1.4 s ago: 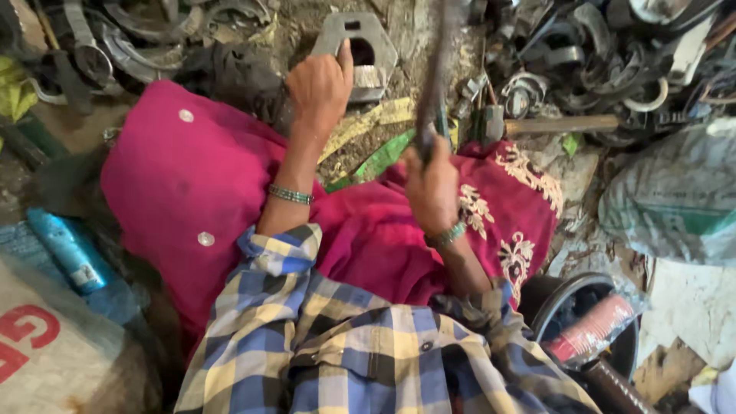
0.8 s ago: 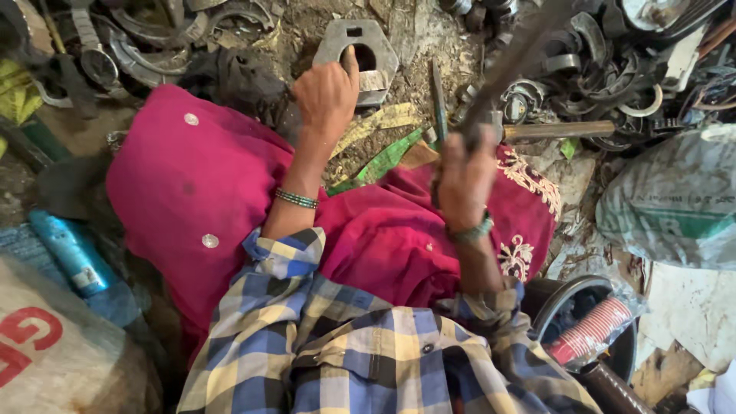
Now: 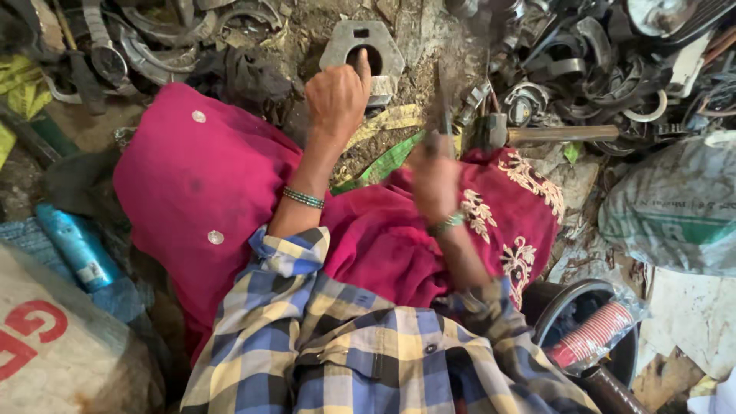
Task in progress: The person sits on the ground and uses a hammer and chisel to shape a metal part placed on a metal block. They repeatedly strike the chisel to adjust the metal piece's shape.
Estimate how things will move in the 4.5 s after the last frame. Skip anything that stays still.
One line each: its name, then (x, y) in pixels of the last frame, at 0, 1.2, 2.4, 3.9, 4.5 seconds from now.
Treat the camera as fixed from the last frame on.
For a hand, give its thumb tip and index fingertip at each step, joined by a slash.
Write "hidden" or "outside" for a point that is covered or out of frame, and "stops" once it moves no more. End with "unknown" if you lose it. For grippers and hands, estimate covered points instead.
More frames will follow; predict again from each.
long curved metal blade: (440, 98) (426, 89) (392, 75) (512, 64) (419, 84)
left hand: (366, 51)/(350, 88) (363, 56)/(346, 92) (363, 62)/(345, 102) (370, 64)/(347, 99) (369, 41)/(355, 84)
right hand: (416, 144)/(425, 140) (419, 161)/(427, 152) (404, 150)/(410, 149) (453, 130)/(458, 126) (410, 139)/(410, 145)

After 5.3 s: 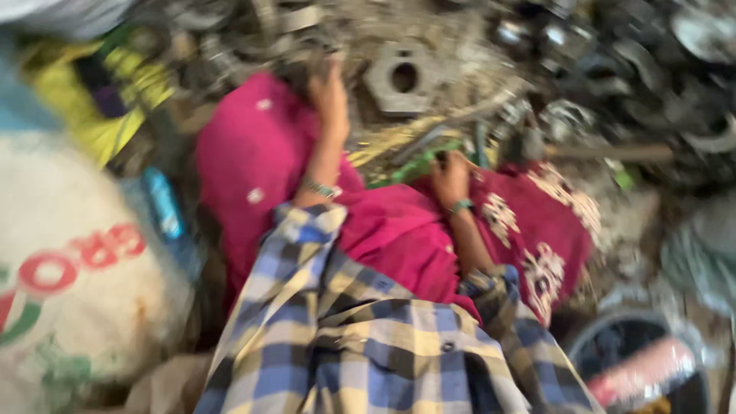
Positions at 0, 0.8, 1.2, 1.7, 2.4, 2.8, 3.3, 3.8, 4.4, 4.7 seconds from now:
curved metal brake shoe: (563, 115) (563, 115) (556, 130) (554, 126) (489, 125) (455, 130) (421, 117) (414, 102) stops
left hand: (331, 41)/(320, 29) (375, 116)/(374, 98) (377, 128)/(377, 112) (377, 126)/(376, 108) (425, 148)/(422, 111) (443, 158)/(442, 135) (412, 136)/(411, 108) (403, 119)/(402, 91) stops
right hand: (428, 153)/(438, 150) (597, 116)/(611, 110) (572, 128)/(587, 132) (557, 129)/(586, 119) (506, 134)/(518, 129) (473, 147)/(484, 139) (454, 164)/(461, 168) (414, 152)/(435, 178) (413, 147)/(428, 160) (423, 146)/(420, 152)

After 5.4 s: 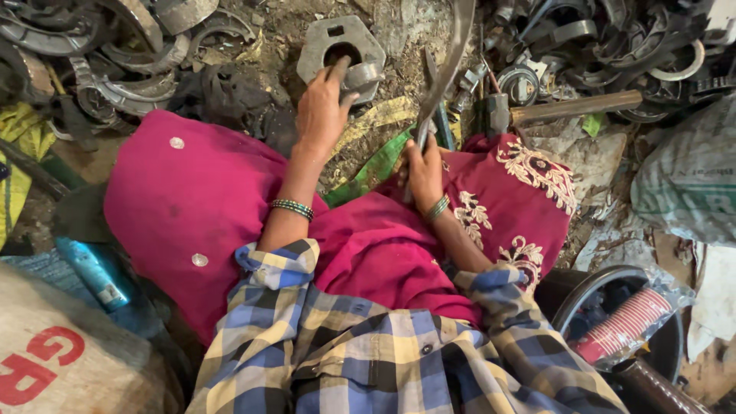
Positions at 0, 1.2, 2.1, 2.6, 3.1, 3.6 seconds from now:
long curved metal blade: (440, 87) (413, 59) (596, 97) (604, 93) (544, 47) (445, 65)
left hand: (355, 96)/(344, 60) (348, 80)/(356, 57) (353, 92)/(354, 65) (342, 87)/(351, 63) (347, 91)/(351, 71) (351, 93)/(354, 71)
right hand: (411, 138)/(412, 132) (414, 140)/(422, 129) (483, 132)/(488, 123) (506, 134)/(499, 129) (487, 117)/(483, 114) (434, 140)/(437, 141)

